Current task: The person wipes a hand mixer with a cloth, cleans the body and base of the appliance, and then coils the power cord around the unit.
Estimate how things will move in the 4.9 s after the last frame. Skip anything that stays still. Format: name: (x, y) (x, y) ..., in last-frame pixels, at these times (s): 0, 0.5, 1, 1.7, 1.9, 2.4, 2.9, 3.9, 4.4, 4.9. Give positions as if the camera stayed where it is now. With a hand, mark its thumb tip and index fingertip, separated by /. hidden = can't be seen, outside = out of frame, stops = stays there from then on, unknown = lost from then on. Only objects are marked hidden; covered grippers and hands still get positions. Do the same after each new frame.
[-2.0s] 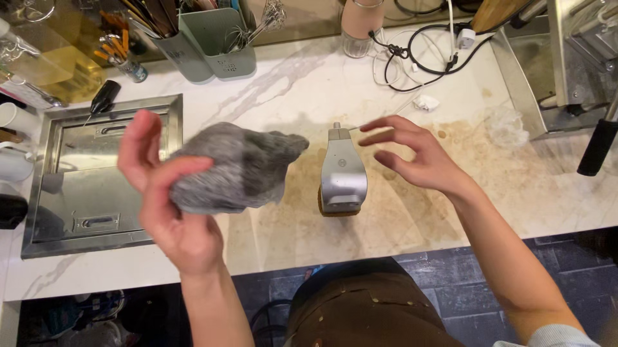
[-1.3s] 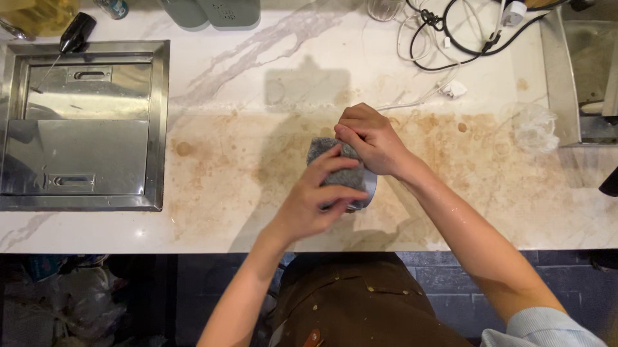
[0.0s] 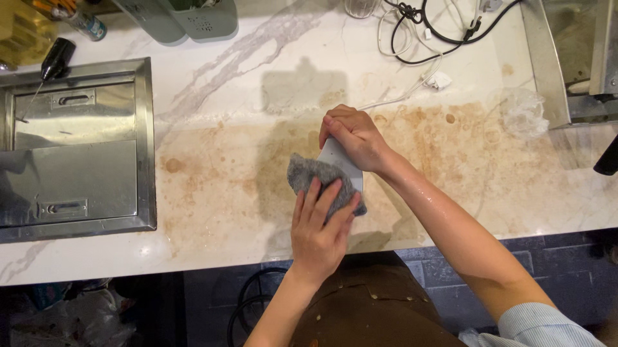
silver hand mixer: (342, 169) (342, 159) (336, 166) (351, 202) (338, 166) (329, 156) (321, 149) (319, 159) (321, 175) (315, 177)
grey cleaning cloth: (323, 183) (321, 175) (338, 196) (339, 164) (335, 183) (334, 179) (339, 181) (272, 183) (288, 190) (278, 162)
left hand: (353, 213)/(360, 193) (348, 205)/(369, 182) (356, 229)/(367, 200) (355, 202)/(360, 169) (354, 226)/(361, 187) (353, 225)/(357, 190) (374, 233)/(392, 220) (271, 200)/(258, 171) (322, 212)/(314, 202) (285, 166)/(271, 148)
right hand: (326, 121)/(326, 145) (345, 109)/(320, 139) (335, 110)/(325, 152) (335, 118)/(325, 140) (331, 126)/(324, 153) (328, 123)/(321, 142) (322, 144)/(314, 152) (367, 126)/(346, 128) (327, 211)/(300, 156) (308, 210)/(303, 152)

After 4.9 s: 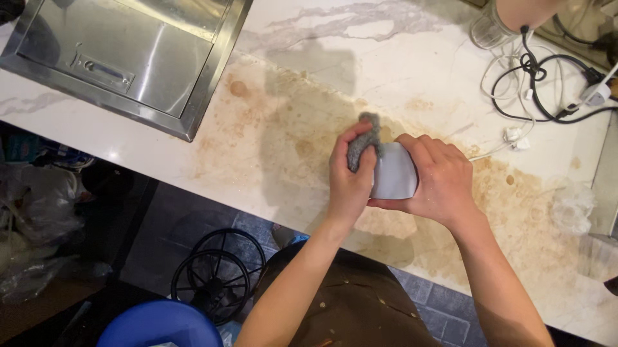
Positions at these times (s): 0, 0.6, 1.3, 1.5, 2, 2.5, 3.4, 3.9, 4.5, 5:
silver hand mixer: (396, 173) (399, 170) (397, 165) (399, 163) (399, 164) (389, 161) (385, 162) (417, 155) (413, 147) (407, 164)
grey cleaning cloth: (364, 143) (357, 157) (351, 154) (347, 160) (380, 135) (340, 178) (343, 177) (373, 150) (373, 152) (355, 160)
left hand: (369, 149)/(366, 126) (373, 169)/(369, 139) (372, 166)/(366, 131) (369, 184)/(364, 148) (382, 142)/(397, 113) (360, 206)/(354, 172) (350, 201)/(349, 192) (401, 185)/(394, 154) (407, 192)/(399, 166) (384, 179)/(365, 151)
right hand: (371, 201)/(397, 144) (371, 195)/(399, 143) (372, 190)/(403, 140) (376, 186)/(406, 137) (374, 191)/(413, 139) (371, 190)/(410, 137) (379, 198)/(403, 134) (404, 171)/(427, 123) (431, 153)/(430, 132) (430, 151)/(434, 131)

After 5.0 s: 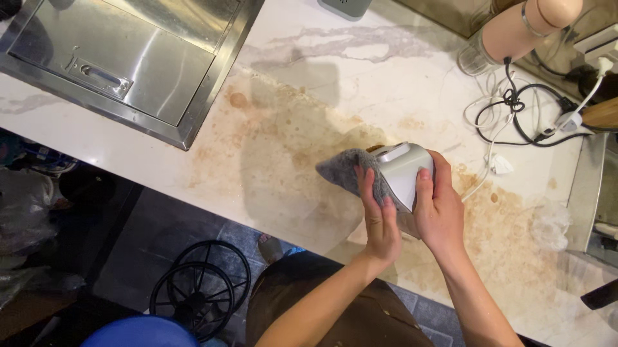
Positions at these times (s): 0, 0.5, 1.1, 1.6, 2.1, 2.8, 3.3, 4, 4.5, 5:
silver hand mixer: (404, 178) (403, 181) (402, 161) (404, 167) (402, 166) (404, 156) (417, 177) (418, 198) (436, 195) (438, 190)
grey cleaning cloth: (353, 173) (346, 159) (384, 189) (374, 210) (380, 204) (390, 182) (399, 152) (313, 179) (443, 153) (399, 204)
left hand: (380, 193)/(363, 166) (376, 178)/(364, 148) (426, 228)/(417, 194) (401, 248)/(390, 218) (414, 240)/(398, 204) (423, 228)/(434, 196) (429, 211)/(456, 179) (291, 172)/(296, 144) (445, 166)/(461, 150) (417, 229)/(411, 189)
right hand: (426, 168)/(428, 149) (430, 169)/(437, 152) (435, 163)/(429, 141) (438, 156)/(437, 132) (436, 155)/(433, 132) (447, 160)/(435, 140) (469, 169)/(415, 154) (469, 217)/(392, 184) (452, 200)/(479, 183) (467, 179)/(450, 170)

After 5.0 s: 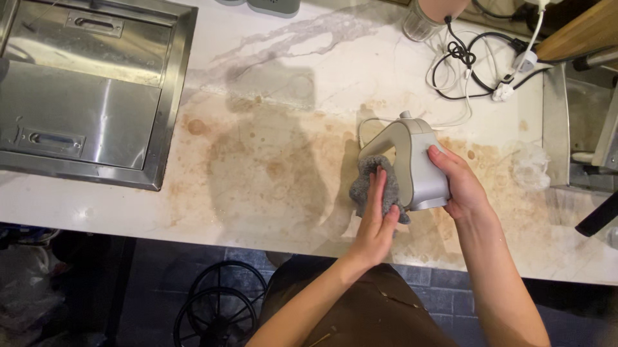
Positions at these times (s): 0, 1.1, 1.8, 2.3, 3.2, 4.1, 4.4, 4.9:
silver hand mixer: (410, 166) (414, 160) (407, 159) (409, 157) (410, 157) (419, 150) (412, 147) (409, 165)
grey cleaning cloth: (375, 188) (378, 159) (366, 181) (368, 178) (367, 172) (389, 156) (377, 169) (326, 196)
left hand: (396, 208)/(383, 171) (412, 195)/(400, 160) (401, 218)/(388, 186) (398, 218)/(397, 188) (387, 212)/(397, 192) (416, 182)/(428, 153) (398, 214)/(422, 194) (309, 200)/(310, 164)
right hand: (434, 149)/(418, 144) (429, 148)/(418, 137) (431, 142)/(418, 128) (429, 141)/(418, 128) (429, 143)/(419, 126) (436, 141)/(426, 122) (432, 137)/(422, 119) (413, 184)/(427, 137)

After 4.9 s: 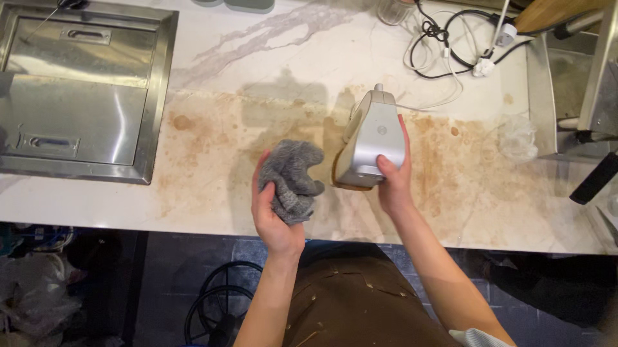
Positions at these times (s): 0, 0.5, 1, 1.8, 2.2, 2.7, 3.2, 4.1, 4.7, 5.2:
silver hand mixer: (372, 143) (349, 142) (370, 152) stops
grey cleaning cloth: (293, 179) (308, 177) (425, 239) (436, 218) (315, 188) (149, 182) outside (323, 140) (472, 294) (430, 298)
yellow-handled scissors: (609, 227) (609, 227) (609, 227) (572, 271) (461, 194) (170, 83) hidden hidden hidden hidden
left hand: (276, 184)/(275, 150) (333, 194)/(305, 173) (413, 237)/(418, 214) (450, 182)/(459, 185) (412, 234)/(444, 180) (172, 123)/(156, 122) outside unknown
right hand: (377, 162)/(393, 117) (331, 163)/(381, 127) (553, 225)/(564, 216) (564, 278)/(572, 277) (464, 224)/(482, 200) (255, 163)/(217, 131) (337, 206)/(345, 180) (562, 293)/(577, 282) outside (545, 252)/(540, 235)

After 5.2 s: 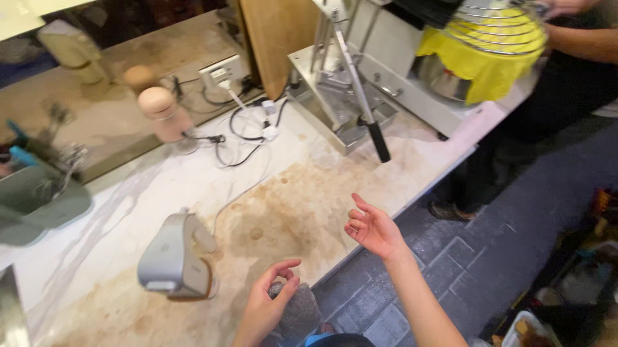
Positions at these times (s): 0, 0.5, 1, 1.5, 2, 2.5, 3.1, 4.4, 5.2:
silver hand mixer: (176, 258) (176, 258) (176, 258) (176, 258) (182, 257) (200, 254) (204, 264) (231, 266) (227, 270)
grey cleaning cloth: (297, 310) outside outside outside (91, 334) (127, 311) (105, 332) (157, 277) (175, 245)
left hand: (297, 284)/(298, 265) (205, 344)/(204, 325) outside outside/(107, 337) outside/(65, 325) (74, 334)/(110, 299) outside/(75, 326) (162, 275)/(158, 261) (196, 244)/(193, 230)
right hand: (359, 204)/(351, 195) (214, 268)/(209, 241) (49, 285)/(37, 243) (101, 283)/(89, 271) (164, 249)/(173, 244) (249, 286)/(179, 275) (240, 285)/(198, 253) (245, 290)/(243, 260) (234, 279)/(236, 246)

